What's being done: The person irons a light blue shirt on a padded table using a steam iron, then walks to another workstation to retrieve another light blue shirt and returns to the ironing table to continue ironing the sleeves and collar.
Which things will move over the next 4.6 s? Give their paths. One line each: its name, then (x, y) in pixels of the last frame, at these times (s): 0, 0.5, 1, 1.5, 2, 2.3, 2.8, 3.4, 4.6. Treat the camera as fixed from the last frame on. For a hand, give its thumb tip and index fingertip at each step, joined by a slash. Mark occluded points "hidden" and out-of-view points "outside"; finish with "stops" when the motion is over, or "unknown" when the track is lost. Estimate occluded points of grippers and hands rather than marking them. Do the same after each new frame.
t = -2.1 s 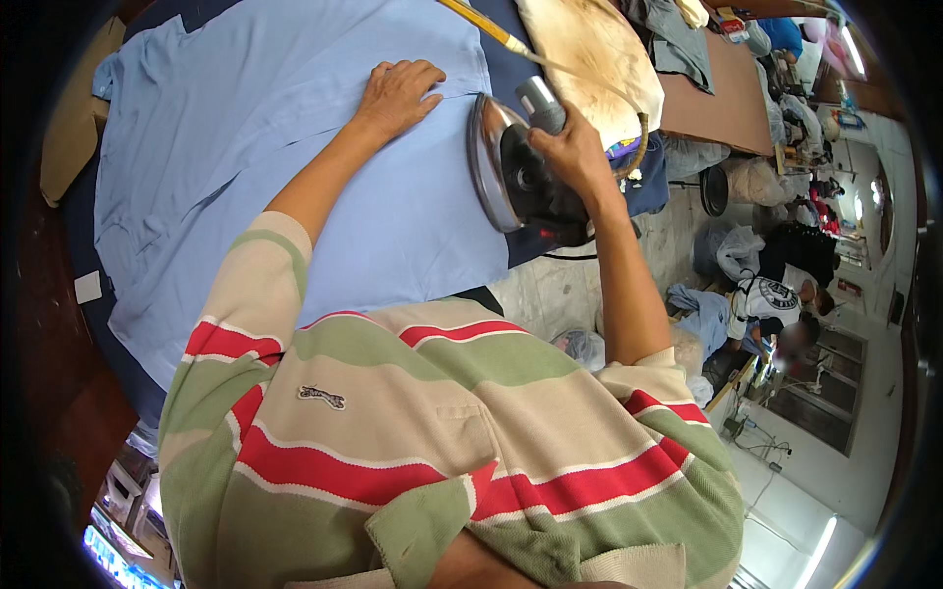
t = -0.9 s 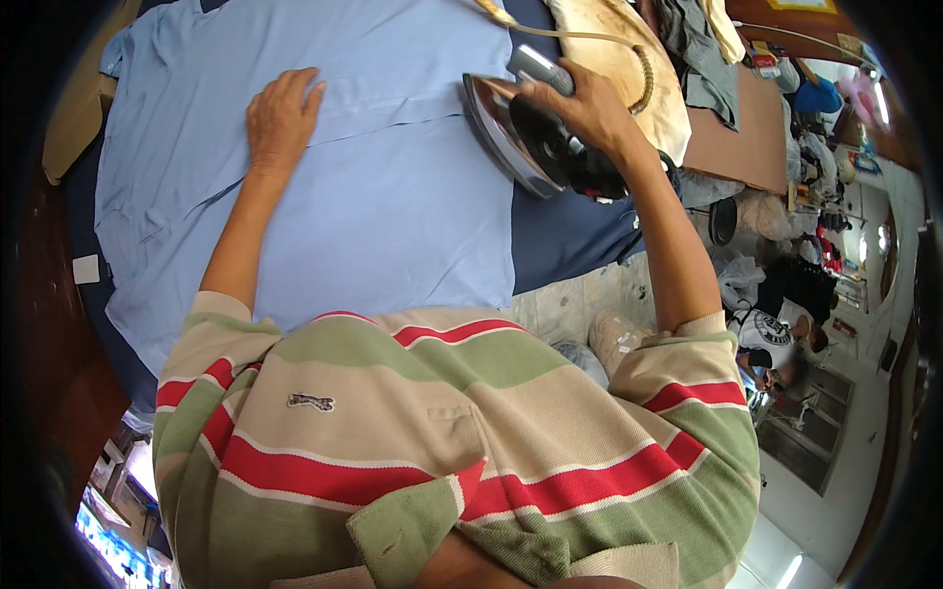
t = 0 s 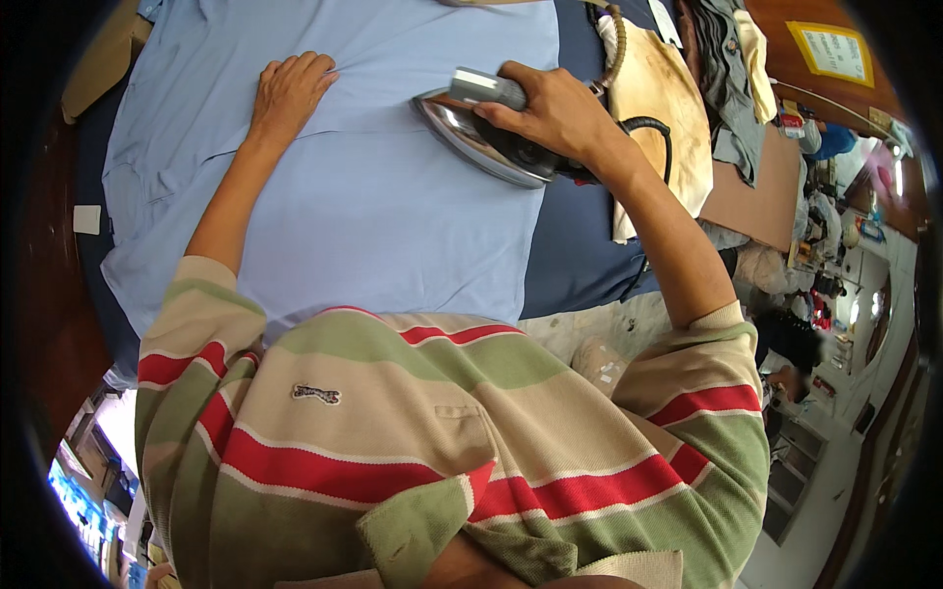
steam iron with grey handle: (494, 133) (474, 145) (478, 140) (456, 133) (457, 138) (446, 145) (417, 130) (391, 131) (530, 173)
left hand: (333, 76)/(325, 69) (133, 233)/(111, 195) unknown
right hand: (482, 107)/(503, 86) (447, 114)/(474, 91) (450, 97)/(480, 78) (421, 91)/(451, 69) (408, 93)/(439, 71) (411, 107)/(437, 84) (384, 92)/(413, 73) (364, 99)/(394, 73) (533, 157)/(553, 135)

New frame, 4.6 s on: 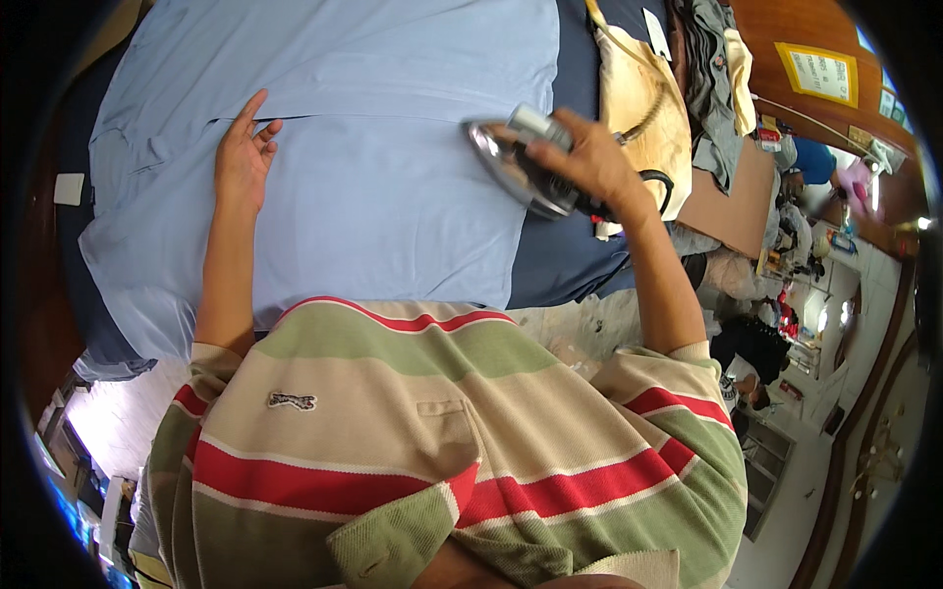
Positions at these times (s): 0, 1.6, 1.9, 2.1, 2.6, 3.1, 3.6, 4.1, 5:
steam iron with grey handle: (530, 165) hidden (659, 151) (659, 151) (659, 151) (659, 151) (659, 151) (659, 151) (654, 145)
light blue shirt: (332, 130) (334, 147) (327, 106) (322, 90) (337, 64) (307, 89) (311, 95) (321, 121) (307, 122)
right hand: (532, 151)/(549, 132) outside (558, 21)/(574, 17) (522, 169)/(555, 137) (553, 197)/(548, 195) (570, 89)/(564, 78) (516, 81)/(535, 55) (499, 169)/(527, 134) (674, 106)/(681, 111)

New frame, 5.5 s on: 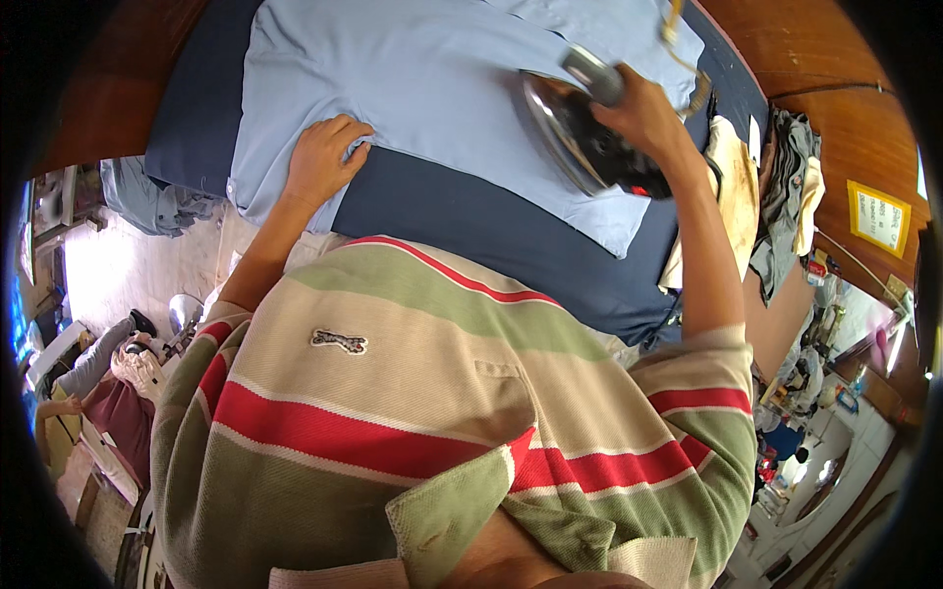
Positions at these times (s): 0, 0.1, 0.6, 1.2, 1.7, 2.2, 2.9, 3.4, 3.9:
steam iron with grey handle: (586, 133) (548, 111) (457, 171) (392, 162) (390, 118) (384, 101) (644, 155) (653, 231) (652, 160)
light blue shirt: (457, 81) (448, 82) (459, 67) (461, 53) (496, 46) (496, 47) (479, 75) stops
left hand: (364, 145)/(365, 133) (366, 144)/(368, 135) (335, 160)/(346, 149) (329, 161)/(334, 150) (328, 163)/(335, 154) (330, 168)/(341, 159) (511, 155)/(548, 159) (745, 494)/(722, 535) (609, 543)/(695, 536)
right hand: (601, 105)/(612, 78) (548, 74)/(559, 49) (489, 155)/(487, 120) (427, 154)/(428, 119) (396, 89)/(423, 66) (367, 67)/(407, 47) (657, 131)/(665, 120) (666, 222)/(677, 209) (646, 136)/(655, 125)

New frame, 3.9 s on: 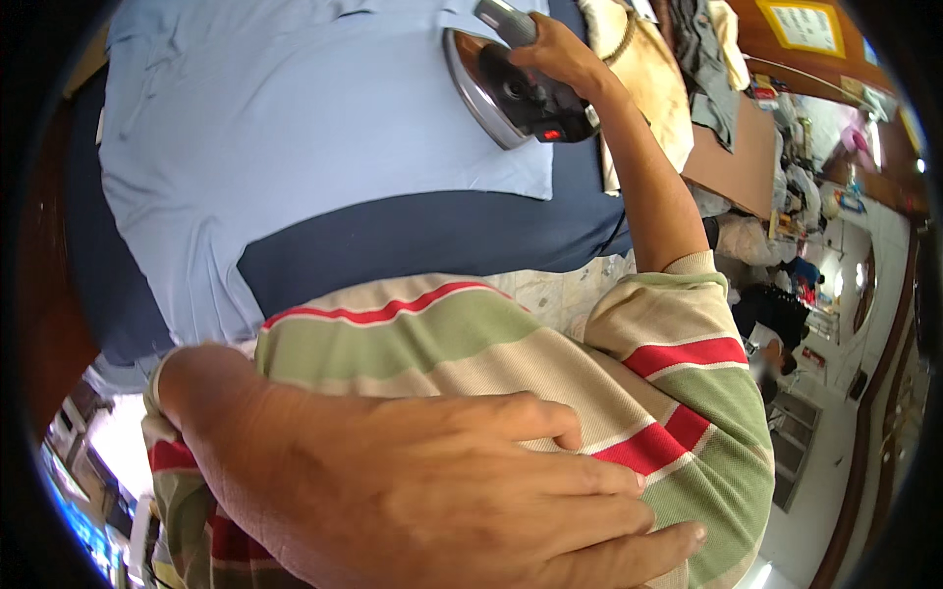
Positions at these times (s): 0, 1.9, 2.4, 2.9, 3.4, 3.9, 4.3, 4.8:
steam iron with grey handle: (513, 88) (156, 176) (204, 165) (282, 221) (210, 143) (385, 80) (310, 183) (247, 182)
light blue shirt: (324, 96) (292, 117) (332, 131) (272, 94) (285, 44) (267, 117) (247, 118) (304, 75)
left hand: (556, 581)/(663, 549) (135, 239)/(124, 238) (120, 216)/(118, 224) (124, 212)/(121, 222) (112, 164)/(110, 174) (154, 168)/(138, 155) (244, 253)/(241, 248) (245, 256)/(236, 252)
right hand: (508, 58)/(515, 40) (134, 179)/(119, 173) (185, 159)/(169, 139) (268, 209)/(269, 169) (170, 136)/(187, 98) (374, 59)/(374, 34) (292, 172)/(289, 126) (200, 157)/(223, 122)

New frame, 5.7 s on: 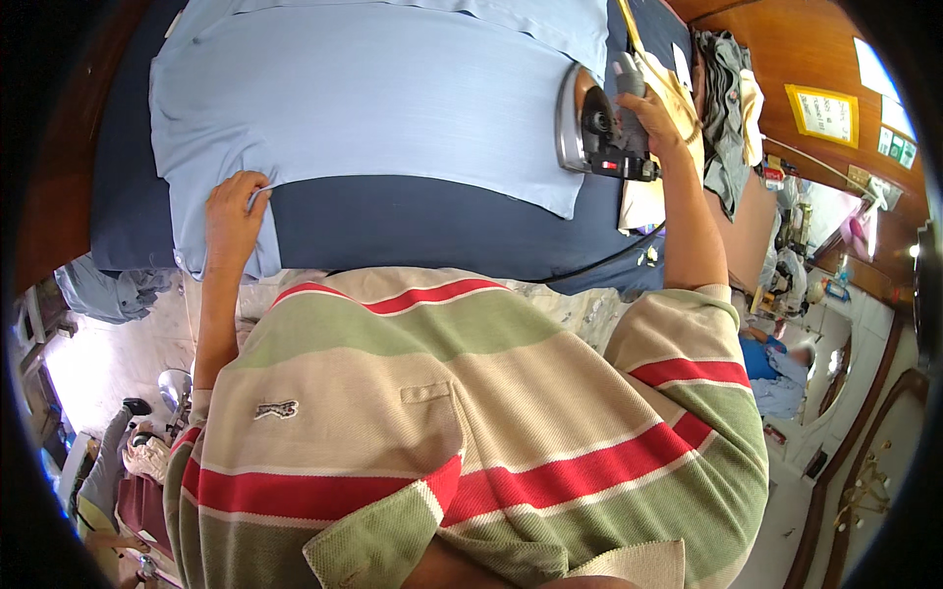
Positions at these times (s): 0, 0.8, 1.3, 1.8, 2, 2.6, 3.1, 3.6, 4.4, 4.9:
steam iron with grey handle: (598, 125) (637, 163) (661, 148) hidden hidden hidden hidden hidden hidden hidden
light blue shirt: (383, 88) (381, 73) (295, 126) (282, 150) (264, 216) (600, 288) (680, 393) (693, 411) (652, 401) (648, 449)
left hand: (264, 193)/(260, 185) (197, 281)/(186, 276) (210, 350)/(209, 310) (230, 415)/(223, 380) (170, 441)/(162, 407) unknown
right hand: (613, 97)/(618, 89) (663, 145)/(665, 129) (666, 84)/(689, 72) outside outside (811, 377)/(818, 363) (735, 487)/(739, 484) (694, 508)/(702, 504) (620, 484)/(618, 481) (628, 504)/(626, 503)

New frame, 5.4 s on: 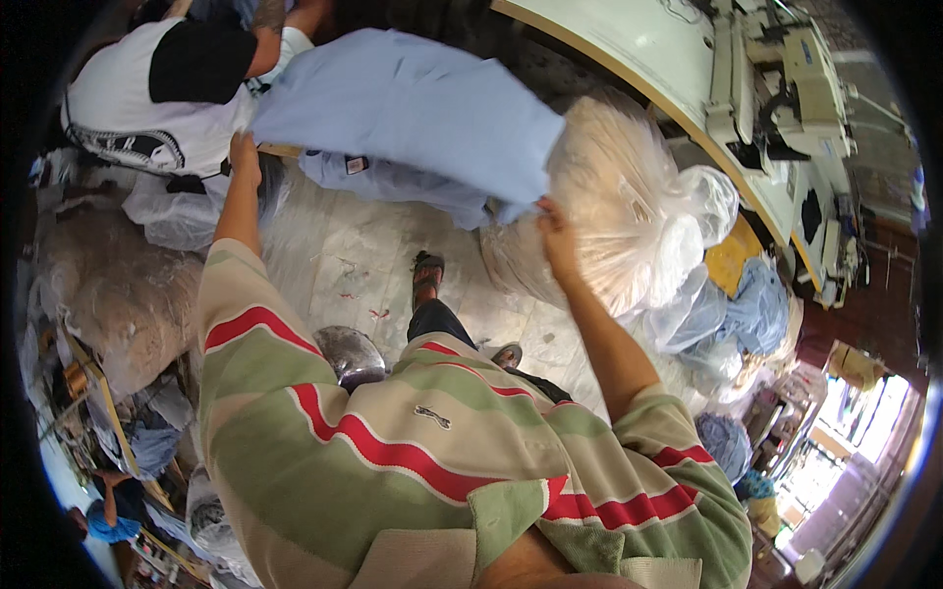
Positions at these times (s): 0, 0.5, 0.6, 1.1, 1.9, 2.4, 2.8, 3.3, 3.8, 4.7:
left hand: (256, 130)/(248, 131) (415, 331)/(408, 320) (431, 346)/(424, 338) (531, 394)/(526, 397) (509, 412)/(504, 402) (407, 338)/(408, 341) (353, 192)/(351, 189) (336, 179)/(352, 176) (349, 206)/(353, 210) (549, 86)/(546, 71)
right hand: (538, 222)/(541, 207) (590, 373)/(589, 360) (599, 401)/(599, 394) (591, 422)/(589, 418) (620, 406)/(617, 400) (563, 326)/(554, 311) (478, 218)/(486, 212) (472, 217)/(469, 222) (479, 266)/(481, 265) (579, 165)/(587, 148)

